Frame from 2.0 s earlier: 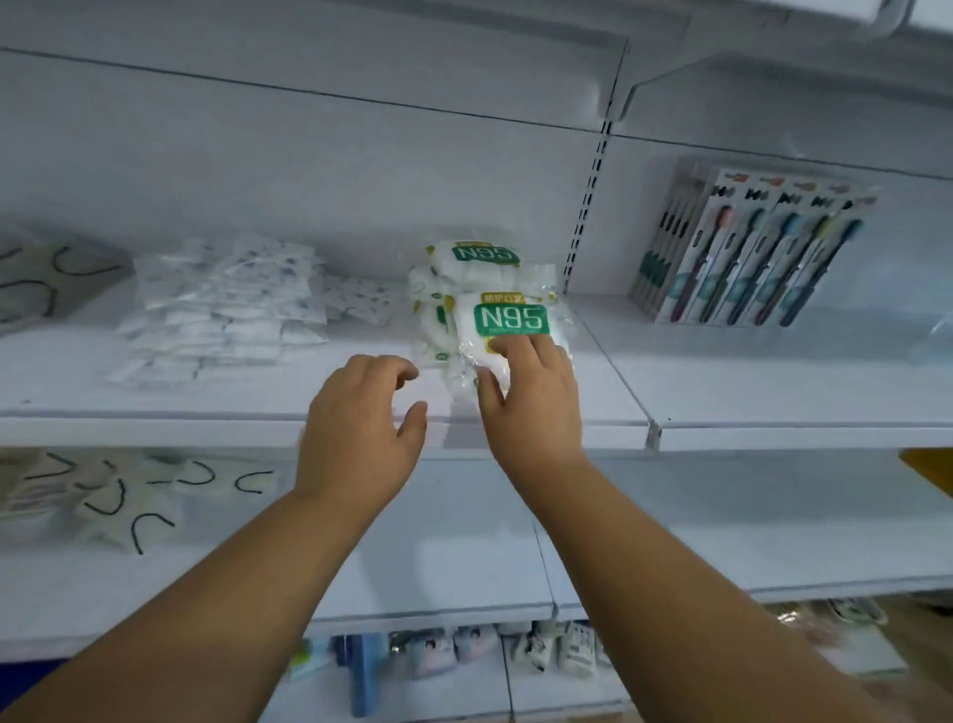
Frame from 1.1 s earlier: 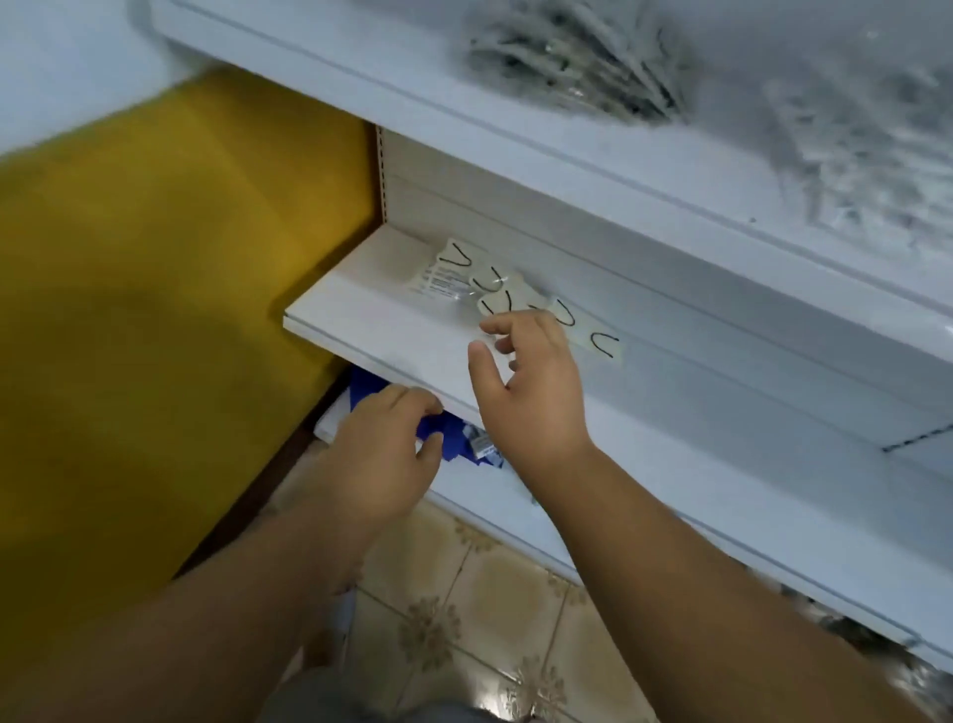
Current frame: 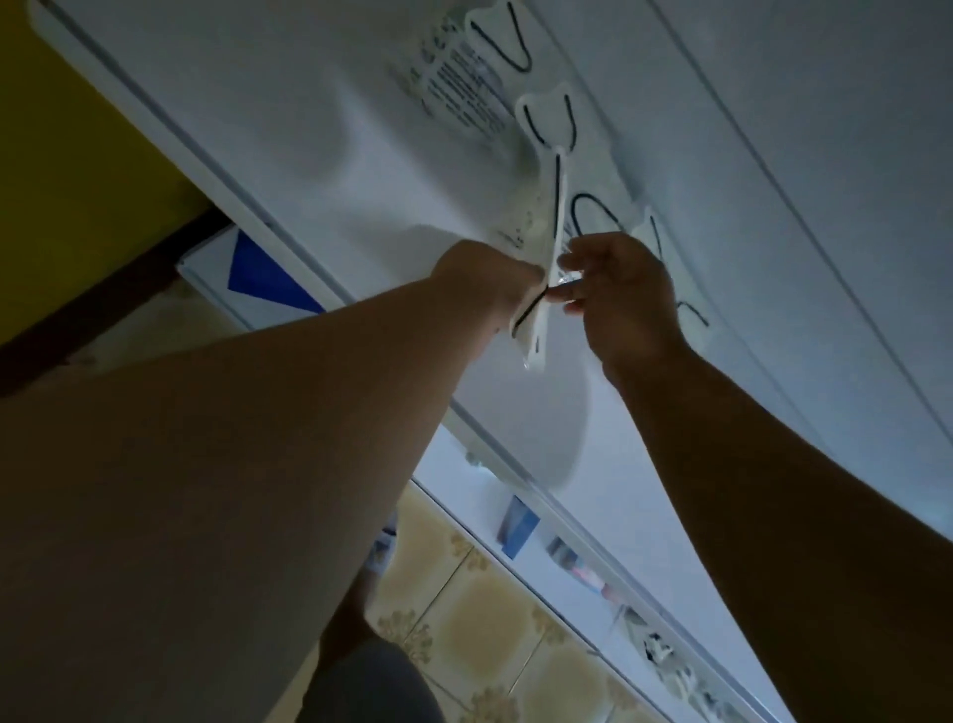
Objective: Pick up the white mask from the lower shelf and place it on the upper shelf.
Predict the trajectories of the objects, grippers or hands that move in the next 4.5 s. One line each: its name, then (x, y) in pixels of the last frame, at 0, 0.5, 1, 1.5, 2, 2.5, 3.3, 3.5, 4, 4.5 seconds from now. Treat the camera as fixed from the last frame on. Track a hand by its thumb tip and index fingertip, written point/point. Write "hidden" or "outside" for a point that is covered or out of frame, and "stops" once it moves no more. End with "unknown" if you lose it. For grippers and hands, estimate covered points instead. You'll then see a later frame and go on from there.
bunch of white masks with black ear loops: (545, 268) (485, 250) (464, 259) (473, 272) (497, 355) (410, 308) (413, 218) (422, 225) stops
left hand: (532, 268)/(523, 281) (454, 262)/(457, 281) (427, 275)/(422, 253) (444, 276)/(447, 246) (522, 347)/(506, 331) (397, 289)/(389, 275) (422, 149)/(384, 185) (418, 199)/(381, 204) (400, 208)/(370, 210) (392, 200)/(372, 207)
right hand: (586, 283)/(565, 253) (626, 271)/(616, 256) (573, 305)/(592, 297) (594, 292)/(575, 294) (535, 336)/(559, 320) (487, 311)/(485, 276) (471, 238)/(455, 195) (489, 169)/(492, 125) (511, 113)/(516, 96) (529, 105)/(517, 74)

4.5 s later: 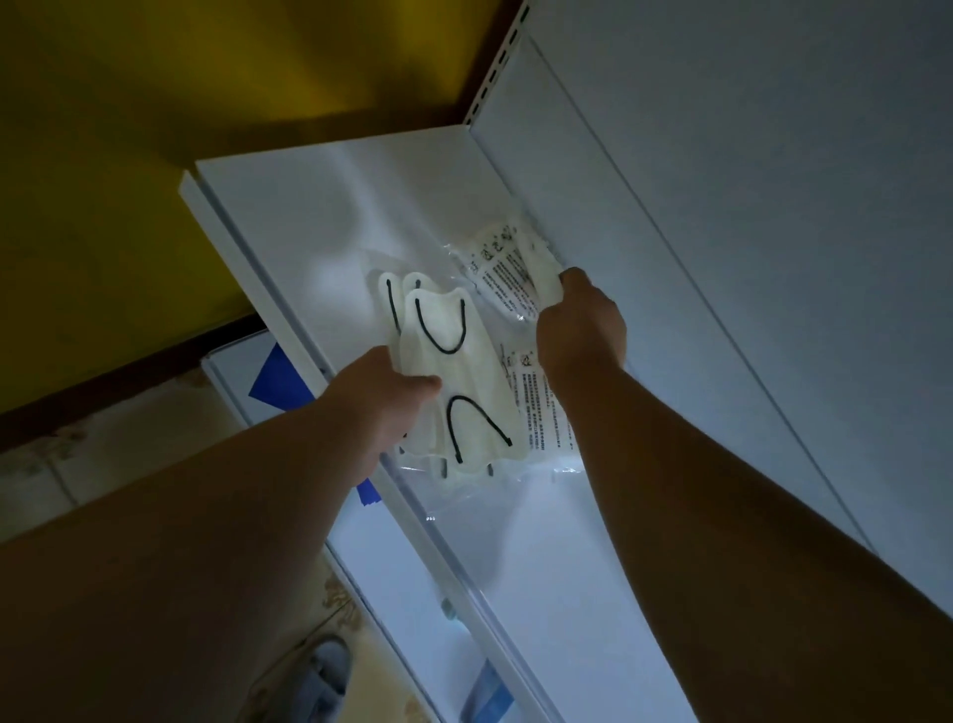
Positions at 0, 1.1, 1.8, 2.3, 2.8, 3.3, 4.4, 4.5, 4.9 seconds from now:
bunch of white masks with black ear loops: (456, 376) (201, 682) hidden hidden hidden hidden hidden hidden hidden
left hand: (438, 370)/(416, 368) (251, 665)/(278, 609) unknown
right hand: (567, 308)/(559, 281) (207, 712)/(338, 636) unknown

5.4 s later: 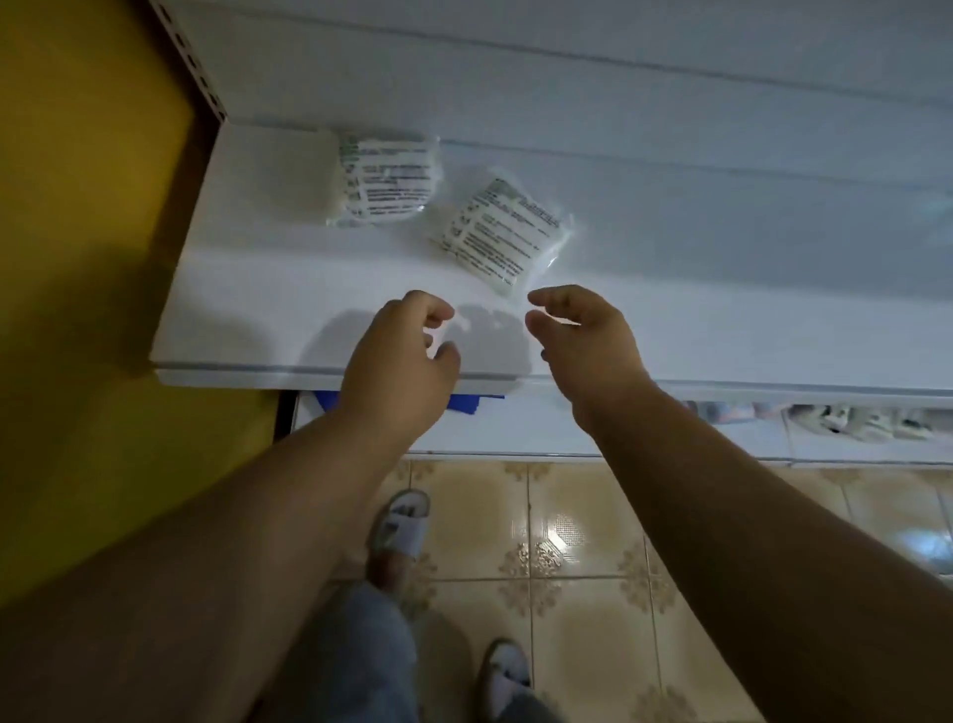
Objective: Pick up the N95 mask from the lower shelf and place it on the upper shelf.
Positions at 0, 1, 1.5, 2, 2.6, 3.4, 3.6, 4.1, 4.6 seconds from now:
N95 mask pack with green label: (503, 234) (683, 343) hidden hidden outside outside stops
left hand: (448, 336)/(450, 307) (669, 427)/(676, 386) unknown
right hand: (530, 310)/(526, 294) (788, 401)/(790, 375) unknown

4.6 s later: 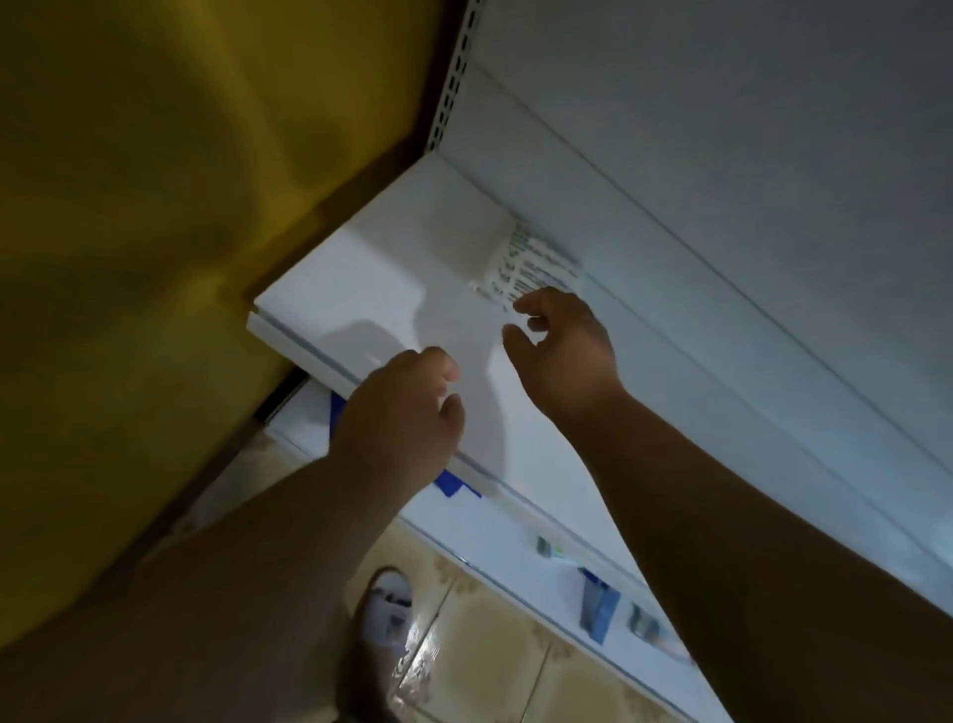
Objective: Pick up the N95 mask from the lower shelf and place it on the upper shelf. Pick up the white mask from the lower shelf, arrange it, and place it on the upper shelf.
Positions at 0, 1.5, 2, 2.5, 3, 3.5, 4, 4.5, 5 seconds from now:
N95 mask pack with green label: (529, 271) outside hidden hidden outside outside stops
right hand: (509, 324)/(516, 304) outside unknown

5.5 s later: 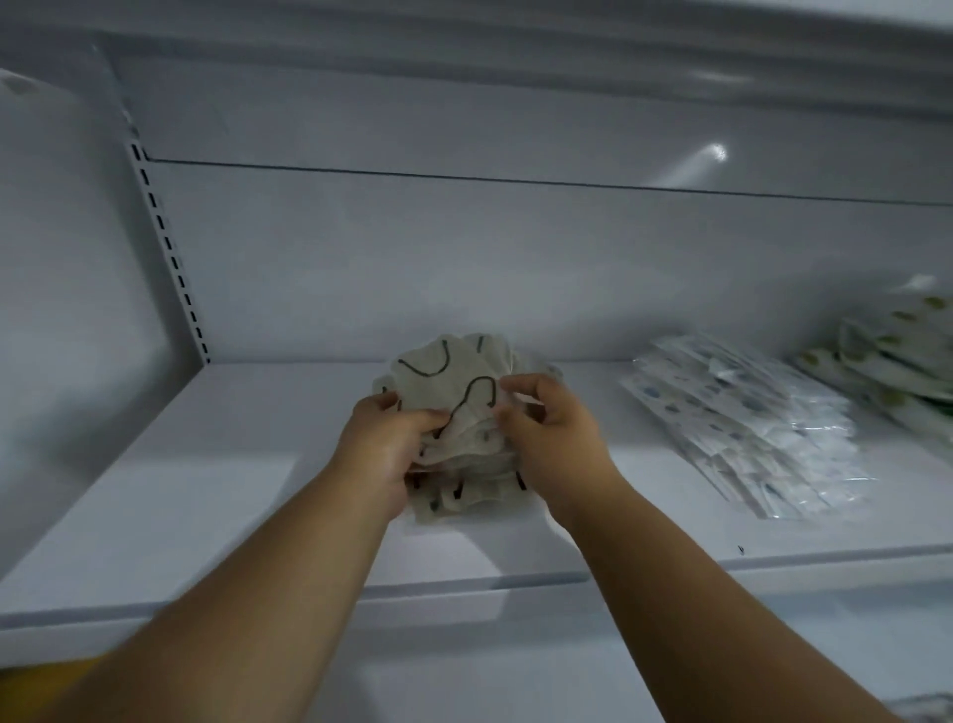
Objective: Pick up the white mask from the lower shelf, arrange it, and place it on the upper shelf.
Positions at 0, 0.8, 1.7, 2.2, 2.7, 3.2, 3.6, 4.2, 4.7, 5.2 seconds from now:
stack of grey-white masks with black ear loops: (454, 400) (456, 332) (281, 408) (294, 403) (293, 444) (284, 449) (277, 467) (282, 427) (282, 392) (323, 378)
left hand: (458, 416)/(445, 399) (449, 387)/(435, 342) (219, 408)/(196, 371) (223, 422)/(211, 382) (205, 452)/(179, 409) (181, 435)/(168, 421) (129, 424)/(149, 449) (170, 413)/(180, 409) (158, 368)/(159, 374) (224, 363)/(230, 378)
right hand: (501, 406)/(498, 382) (483, 366)/(483, 341) (257, 434)/(270, 399) (353, 438)/(366, 432) (333, 425)/(365, 391) (363, 428)/(367, 431) (371, 394)/(364, 428) (370, 375)/(377, 404) (358, 376)/(378, 368) (394, 356)/(402, 348)

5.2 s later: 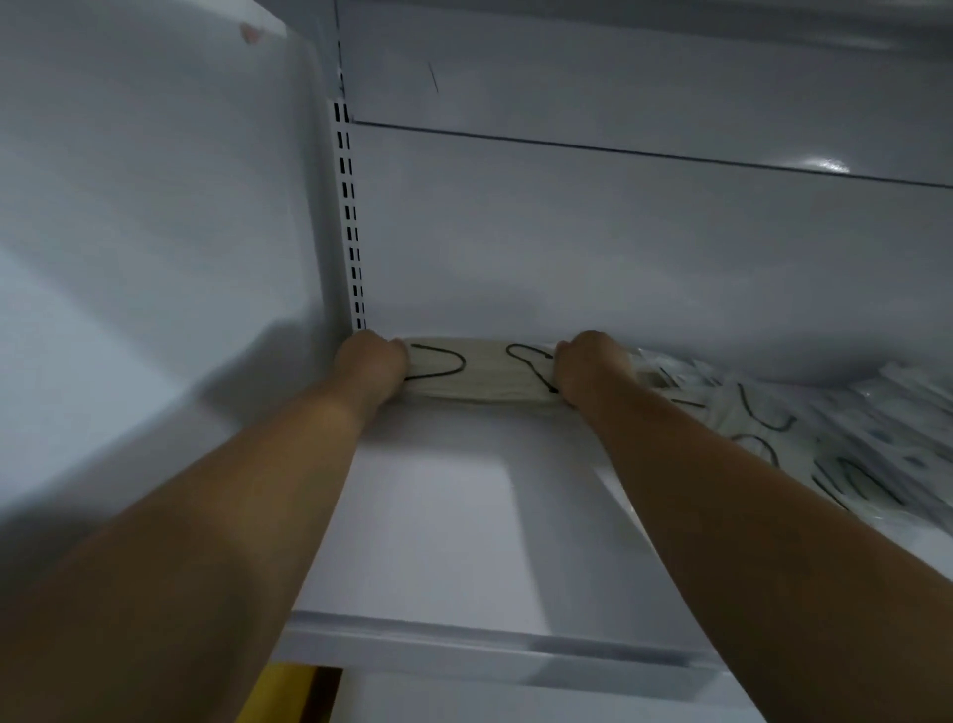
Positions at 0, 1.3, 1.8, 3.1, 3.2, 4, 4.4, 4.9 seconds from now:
stack of grey-white masks with black ear loops: (479, 370) (466, 360) (457, 358) (457, 358) (457, 358) (457, 358) hidden hidden
stack of grey-white masks with black ear loops: (756, 432) (756, 432) (756, 432) (789, 439) (785, 442) (769, 379) (576, 400) (507, 392)
left hand: (393, 346)/(392, 360) (386, 343)/(394, 345) (506, 373)/(509, 378) (664, 418)/(660, 429) (657, 421)/(653, 430) (662, 375)/(645, 344) (534, 393)/(488, 331) (475, 355)/(453, 326)
right hand: (575, 358)/(575, 349) (556, 357)/(552, 350) (589, 351)/(595, 351) (756, 418)/(735, 399) (765, 414)/(741, 397) (731, 372)/(732, 352) (549, 383)/(576, 319) (512, 382)/(534, 332)

